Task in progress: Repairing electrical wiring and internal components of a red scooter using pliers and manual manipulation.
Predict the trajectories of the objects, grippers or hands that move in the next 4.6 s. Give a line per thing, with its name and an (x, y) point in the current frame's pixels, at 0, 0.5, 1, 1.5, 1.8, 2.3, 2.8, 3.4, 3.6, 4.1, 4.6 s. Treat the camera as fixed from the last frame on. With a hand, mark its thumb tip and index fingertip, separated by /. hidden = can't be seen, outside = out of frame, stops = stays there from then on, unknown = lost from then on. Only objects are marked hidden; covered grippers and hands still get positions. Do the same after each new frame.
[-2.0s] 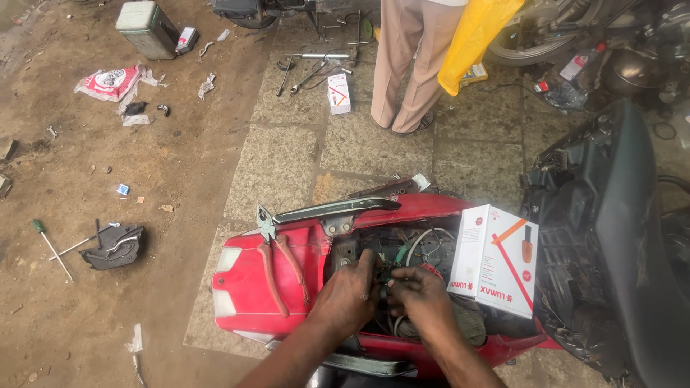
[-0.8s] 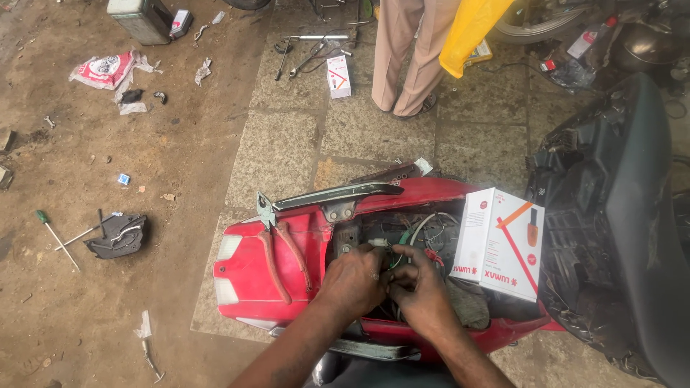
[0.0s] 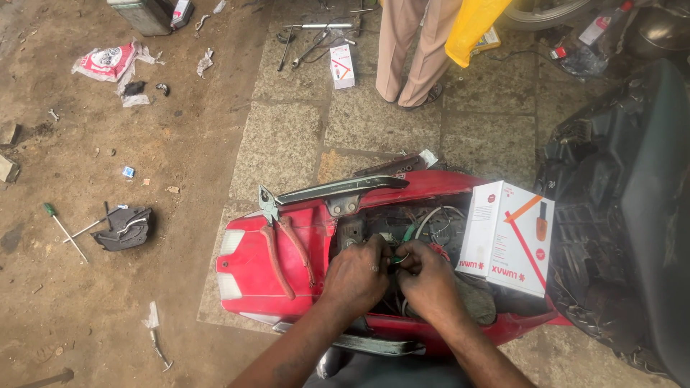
green and black scooter wires: (394, 261) (392, 252) (393, 258) (395, 270) (395, 272) (401, 265) (396, 259) (410, 245) stops
left hand: (381, 264)/(381, 253) (378, 265)/(377, 245) (381, 274)/(374, 244) (379, 272)/(384, 252) (386, 267)/(390, 261) (402, 268)/(387, 262) (402, 263)/(384, 263) (391, 265)/(392, 253) (393, 267)/(395, 253) (393, 267)/(397, 256) (390, 255)/(393, 245)
right hand: (403, 269)/(402, 253) (400, 253)/(399, 255) (404, 259)/(403, 252) (418, 296)/(412, 288) (401, 289)/(399, 279) (400, 283)/(405, 271) (403, 270)/(399, 286) (492, 337)/(478, 335) (483, 333)/(466, 332) (472, 336)/(460, 333) (466, 341)/(459, 333)

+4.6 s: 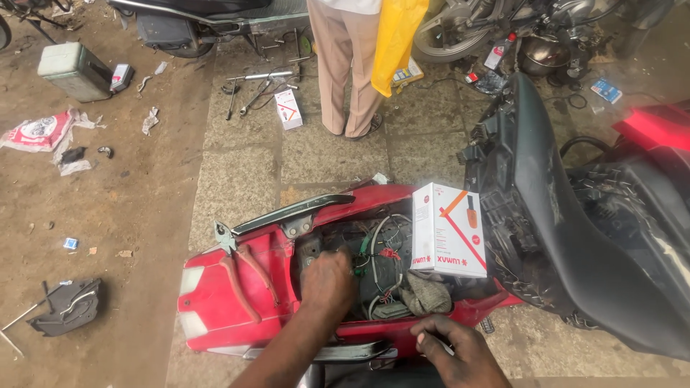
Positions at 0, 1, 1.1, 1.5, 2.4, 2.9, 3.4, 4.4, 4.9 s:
green and black scooter wires: (357, 262) (340, 272) (342, 270) (332, 271) (342, 275) (344, 277) (341, 278) (355, 284) (362, 280)
left hand: (342, 274)/(344, 265) (325, 290)/(329, 272) (325, 291)/(330, 276) (323, 292)/(324, 272) (333, 293)/(336, 287) (335, 285)/(332, 281) (333, 291)/(331, 282) (361, 290)/(361, 278) (361, 279)/(365, 272)
right hand: (420, 339)/(414, 335) (390, 293)/(390, 275) (373, 283)/(368, 264) (343, 283)/(330, 261) (363, 275)/(358, 269) (354, 285)/(340, 260) (353, 280)/(346, 257) (350, 278)/(343, 272) (361, 279)/(363, 276)

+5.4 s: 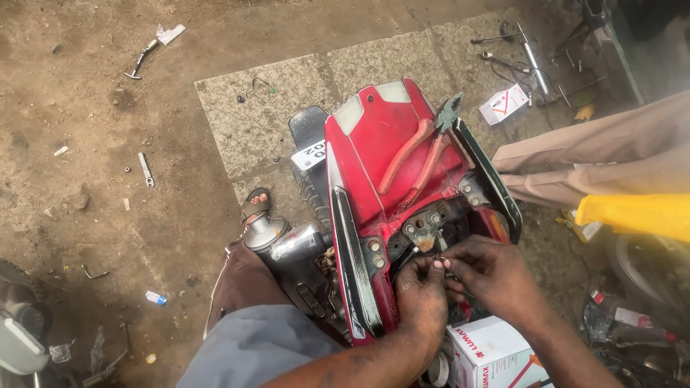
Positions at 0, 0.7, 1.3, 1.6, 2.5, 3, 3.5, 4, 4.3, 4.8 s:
left hand: (437, 262)/(441, 263) (438, 263)/(440, 262) (438, 258)/(443, 260) (440, 258)/(443, 258) (439, 254)/(444, 256) (435, 251)/(444, 255) (428, 249)/(436, 254) (430, 253)/(438, 258) stops
right hand: (447, 265)/(443, 263) (460, 269)/(447, 253) (451, 267)/(449, 255) (454, 270)/(451, 258) (465, 267)/(447, 251) (459, 264)/(445, 249) (461, 265)/(445, 250) stops

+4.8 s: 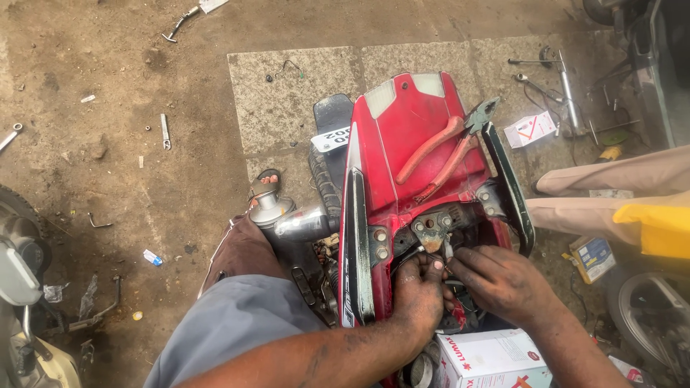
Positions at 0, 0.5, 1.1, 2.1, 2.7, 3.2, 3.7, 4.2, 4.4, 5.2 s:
green and black scooter wires: (445, 265) (446, 264) (451, 267) (436, 267) (425, 258) (427, 257) (432, 257) (437, 261) (429, 258) (432, 258)
right hand: (468, 281)/(452, 261) (454, 282)/(452, 267) (471, 263)/(464, 262) (449, 271)/(450, 270) (438, 258)/(441, 258) (450, 276)/(457, 263) (459, 269)/(465, 264) (459, 268)/(462, 263) (448, 272)/(452, 263) (451, 256)/(445, 267)

